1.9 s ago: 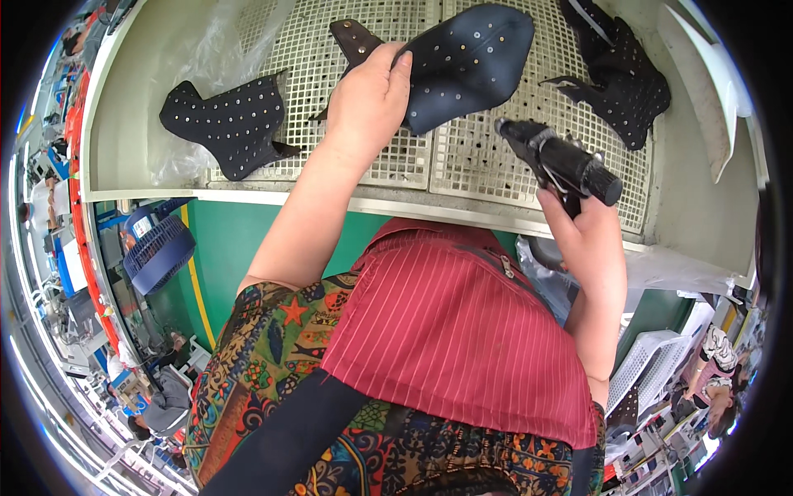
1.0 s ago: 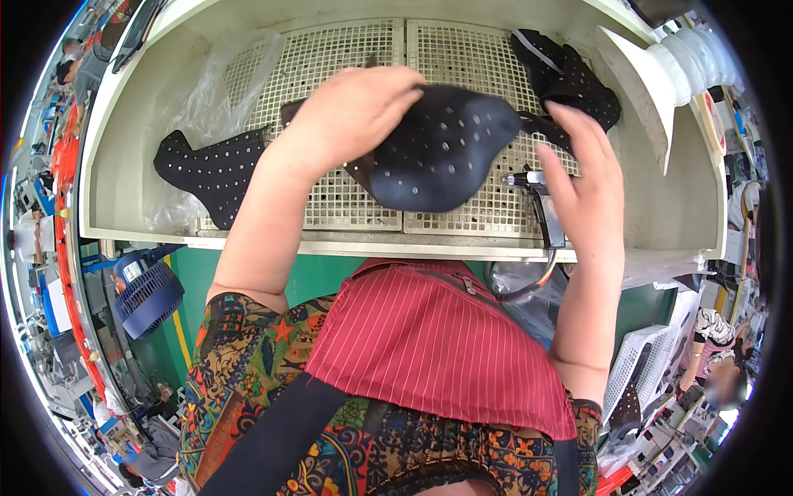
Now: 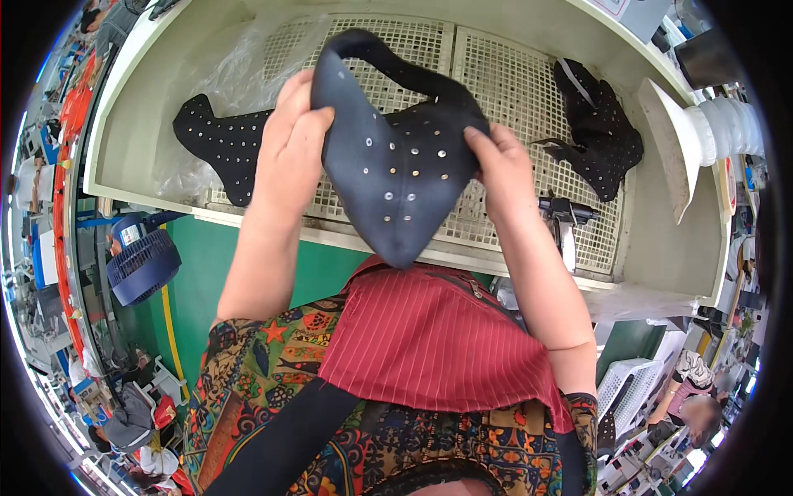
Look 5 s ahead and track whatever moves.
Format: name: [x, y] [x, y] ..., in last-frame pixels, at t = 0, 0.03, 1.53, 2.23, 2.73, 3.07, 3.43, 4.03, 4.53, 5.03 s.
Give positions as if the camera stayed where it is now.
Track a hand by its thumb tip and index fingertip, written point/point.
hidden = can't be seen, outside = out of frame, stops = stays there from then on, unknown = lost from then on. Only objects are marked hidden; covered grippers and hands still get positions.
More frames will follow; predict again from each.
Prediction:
stitched studded boot upper, black and brown: [399, 155] [394, 152] [436, 153] [457, 158] [460, 154] [460, 151] [465, 151] [449, 163] [435, 156] [436, 144]
black heat gun with hose: [564, 210] [564, 210] [564, 210] [569, 210] [563, 188] [553, 193] [555, 197] [546, 200] [572, 233] [562, 231]
left hand: [326, 114]/[344, 100] [325, 105]/[343, 96] [467, 87]/[479, 84] [486, 97]/[476, 108] [494, 97]/[489, 105] [499, 98]/[488, 108] [506, 100]/[495, 109] [474, 105]/[470, 112] [417, 87]/[435, 66] [428, 125]/[434, 105]
right hand: [474, 122]/[468, 123] [462, 133]/[458, 135] [486, 121]/[500, 100] [551, 223]/[545, 221] [532, 209]/[546, 190] [533, 218]/[550, 193] [539, 222]/[556, 200] [528, 227]/[543, 198] [551, 262]/[561, 239] [542, 260]/[549, 239]

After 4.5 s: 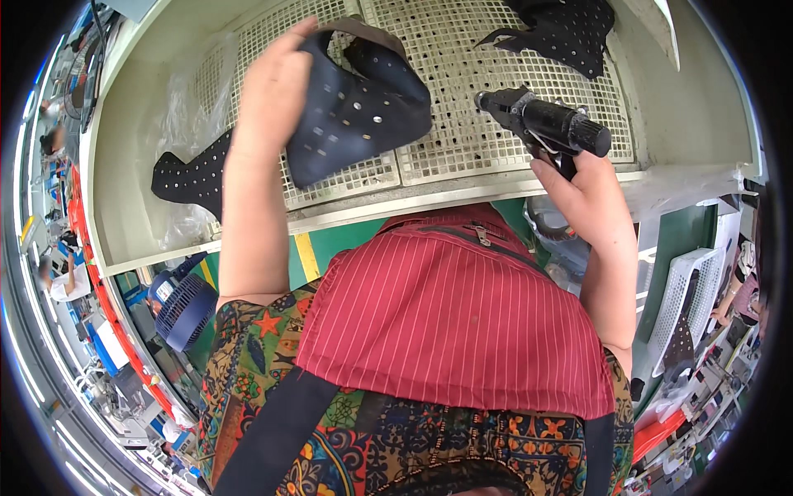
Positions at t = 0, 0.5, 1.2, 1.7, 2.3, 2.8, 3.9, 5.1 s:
stitched studded boot upper, black and brown: [357, 105] [364, 91] [360, 96] [358, 103] [324, 98] [479, 135] [704, 267] [704, 266]
black heat gun with hose: [545, 122] [532, 125] [465, 151] [430, 168] [502, 100] hidden [537, 106] [537, 106]
left hand: [297, 54]/[314, 25] [337, 80]/[343, 58] [316, 105]/[328, 82] [311, 109]/[324, 84] [260, 74]/[279, 44] [511, 103]/[537, 98] [568, 191]/[571, 163] [582, 170]/[582, 149]
right hand: [539, 166]/[544, 134] [528, 167]/[529, 140] [480, 186]/[482, 154] [451, 199]/[456, 168] [496, 138]/[501, 132] [530, 247]/[623, 165] [730, 293]/[729, 298] [613, 287]/[630, 282]

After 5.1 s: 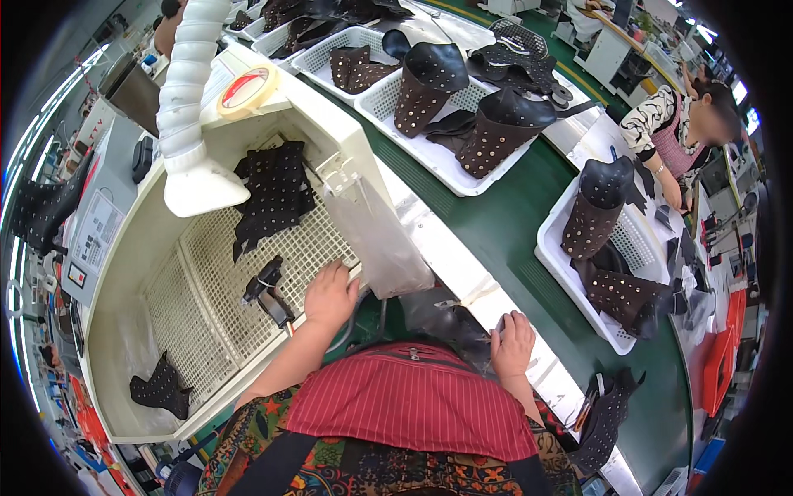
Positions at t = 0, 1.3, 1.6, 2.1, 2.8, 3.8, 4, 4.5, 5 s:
thread snips with orange-brown handle: [582, 414] [582, 414] [582, 414] [582, 414] [582, 414] [586, 394] [595, 381] [465, 344] [507, 405]
long thin black strip: hidden hidden hidden hidden hidden hidden [387, 336] [402, 356] [416, 374]
left hand: [356, 283]/[345, 268] [367, 279]/[357, 285] [346, 266]/[336, 255] [346, 264]/[346, 243] [322, 258]/[331, 253] [344, 302]/[343, 301] [380, 325]/[382, 320] [452, 372]/[470, 341] [406, 354]/[395, 364]
right hand: [493, 334]/[508, 315] [507, 330]/[518, 314] [471, 344]/[477, 341] [438, 392]/[440, 389] [427, 401]/[430, 395] [580, 405]/[587, 401] [586, 388]/[591, 383] [465, 348]/[454, 323] [498, 405]/[499, 395]

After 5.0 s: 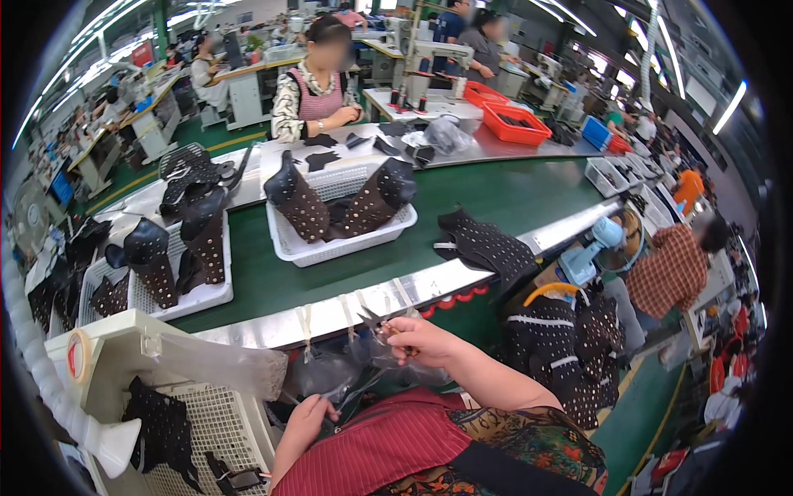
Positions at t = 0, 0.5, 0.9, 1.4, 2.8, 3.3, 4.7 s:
thread snips with orange-brown handle: [384, 330] [426, 305] [394, 280] [414, 289] [401, 368] [384, 386] [409, 348]
long thin black strip: [347, 399] [292, 407] [278, 399] [330, 359] [374, 414] [378, 403] [400, 379]
left hand: [324, 401]/[331, 413] [211, 414]/[222, 420] [226, 412]/[238, 410] [309, 375]/[318, 370] [334, 428]/[350, 419] [372, 411]/[382, 405] [396, 396]/[393, 392]
right hand: [388, 339]/[382, 335] [422, 299]/[417, 303] [390, 283]/[393, 281] [412, 287]/[409, 283] [409, 387]/[405, 386] [392, 407]/[372, 403] [410, 362]/[408, 368]

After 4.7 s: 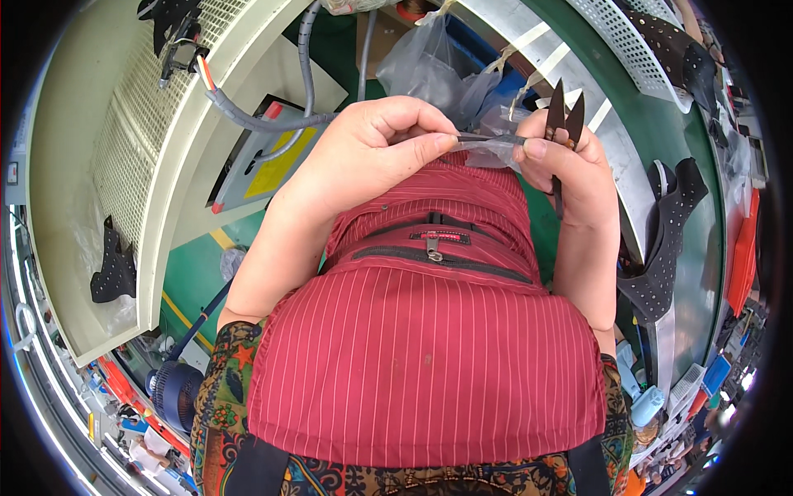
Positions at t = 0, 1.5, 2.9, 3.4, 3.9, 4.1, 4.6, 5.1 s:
thread snips with orange-brown handle: [563, 130] [540, 95] [634, 279] [648, 301] [633, 264] [654, 234] [532, 164] [583, 89]
long thin black strip: [486, 139] [407, 90] [512, 98] [538, 164] [471, 139] [483, 130] hidden hidden
left hand: [445, 144]/[450, 137] [398, 61]/[423, 59] outside unknown
right hand: [530, 147]/[516, 148] [482, 113]/[484, 84] [640, 277]/[642, 275] [650, 304]/[652, 304] [625, 265]/[630, 247] [622, 208]/[628, 197] [509, 152]/[488, 131] [542, 85]/[532, 77]

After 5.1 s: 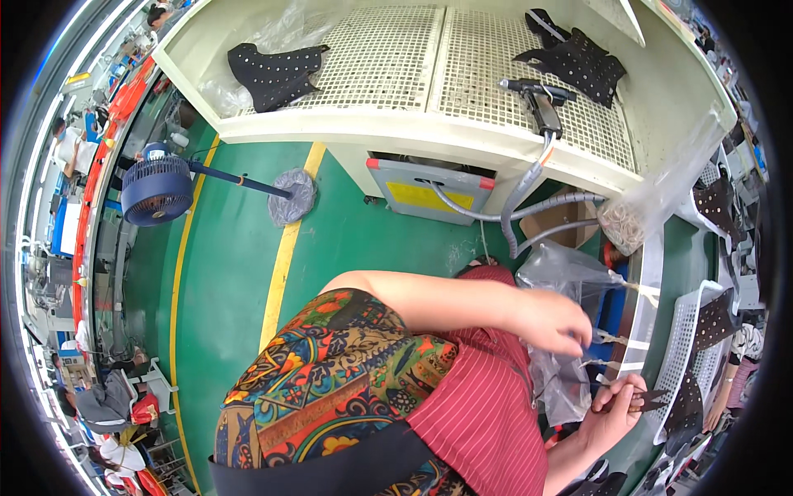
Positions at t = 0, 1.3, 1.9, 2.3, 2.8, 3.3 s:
flat black studded leather piece: [275, 74] [589, 226] [582, 416] [577, 431] [579, 441] [618, 383]
thread snips with orange-brown handle: [639, 402] [596, 433] [605, 459] [607, 491] outside [576, 478]
left hand: [573, 356]/[580, 345] [557, 164]/[584, 149] [586, 420]/[606, 412] [557, 348]/[572, 342] [565, 389]/[589, 376] [673, 356]/[673, 353]
right hand: [630, 384]/[630, 376] [586, 416]/[590, 415] [599, 439]/[607, 437] [605, 471]/[609, 466] [606, 488]/[606, 482] [577, 467]/[575, 463]

